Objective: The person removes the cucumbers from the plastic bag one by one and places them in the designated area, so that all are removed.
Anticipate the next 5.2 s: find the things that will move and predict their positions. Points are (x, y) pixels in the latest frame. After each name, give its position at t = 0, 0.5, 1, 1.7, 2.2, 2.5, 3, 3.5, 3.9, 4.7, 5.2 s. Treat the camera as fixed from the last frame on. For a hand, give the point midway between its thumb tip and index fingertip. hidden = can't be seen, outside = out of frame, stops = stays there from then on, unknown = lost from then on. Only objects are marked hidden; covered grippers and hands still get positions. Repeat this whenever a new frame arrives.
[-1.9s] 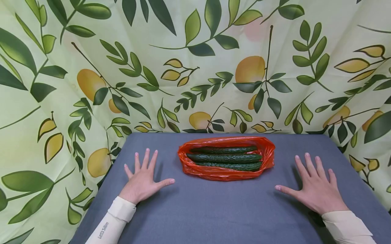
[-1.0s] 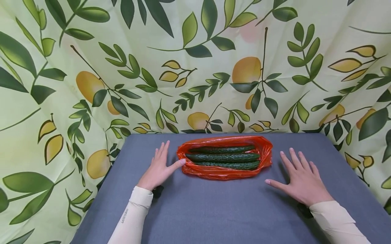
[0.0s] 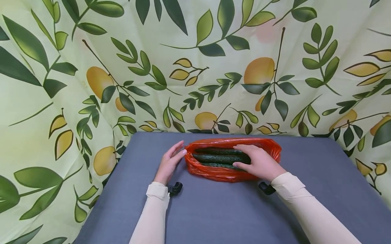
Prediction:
dark green cucumber: (229, 159) (229, 159) (229, 159) (230, 159) (234, 159) (239, 159) (247, 176) (237, 188) (235, 189) stops
right hand: (237, 157) (232, 158) (231, 160) (230, 161) (234, 158) (243, 161) (250, 179) (238, 190) (237, 191) (237, 167) (236, 152)

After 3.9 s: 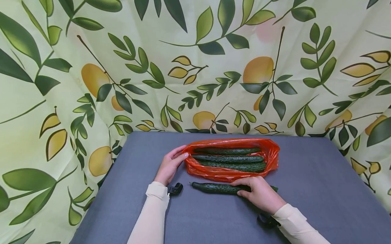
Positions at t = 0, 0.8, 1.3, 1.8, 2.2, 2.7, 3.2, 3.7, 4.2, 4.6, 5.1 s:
thick dark green cucumber: (228, 151) (228, 151) (228, 151) (226, 151) (226, 151) (226, 151) (228, 151) (235, 156) (241, 174) (236, 196) (232, 199)
right hand: (236, 190) (236, 167) (234, 152) (232, 150) (231, 151) (230, 151) (232, 151) (245, 156) (250, 176) (242, 198) (235, 201)

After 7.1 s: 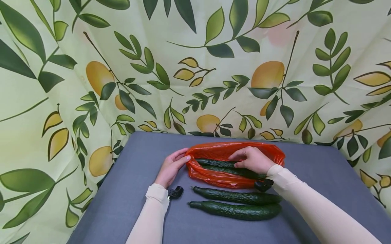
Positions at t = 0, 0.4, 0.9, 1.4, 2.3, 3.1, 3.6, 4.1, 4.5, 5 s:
long dark green cucumber: (232, 164) (231, 164) (232, 165) (232, 164) (235, 161) (248, 160) (255, 167) (250, 177) (242, 191) (238, 197)
right hand: (234, 163) (232, 164) (231, 165) (231, 166) (235, 161) (249, 161) (259, 168) (253, 179) (245, 192) (240, 199)

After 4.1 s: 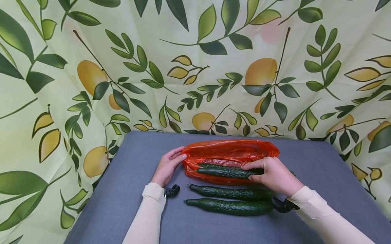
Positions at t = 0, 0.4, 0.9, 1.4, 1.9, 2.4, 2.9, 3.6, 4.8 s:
long dark green cucumber: (245, 174) (237, 187) (234, 193) (233, 196) stops
right hand: (248, 176) (240, 188) (235, 196) (234, 197) (234, 198) (234, 178) (233, 164) (231, 170) (230, 171)

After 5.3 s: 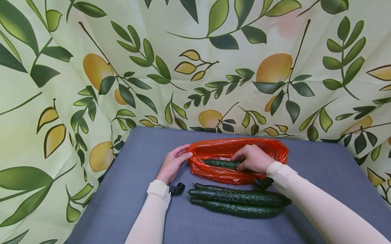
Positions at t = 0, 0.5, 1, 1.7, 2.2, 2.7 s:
bumpy green cucumber: (238, 165) (240, 163) (247, 164) (255, 169) (256, 186) (249, 207)
right hand: (235, 166) (241, 163) (249, 165) (258, 171) (257, 188) (251, 209)

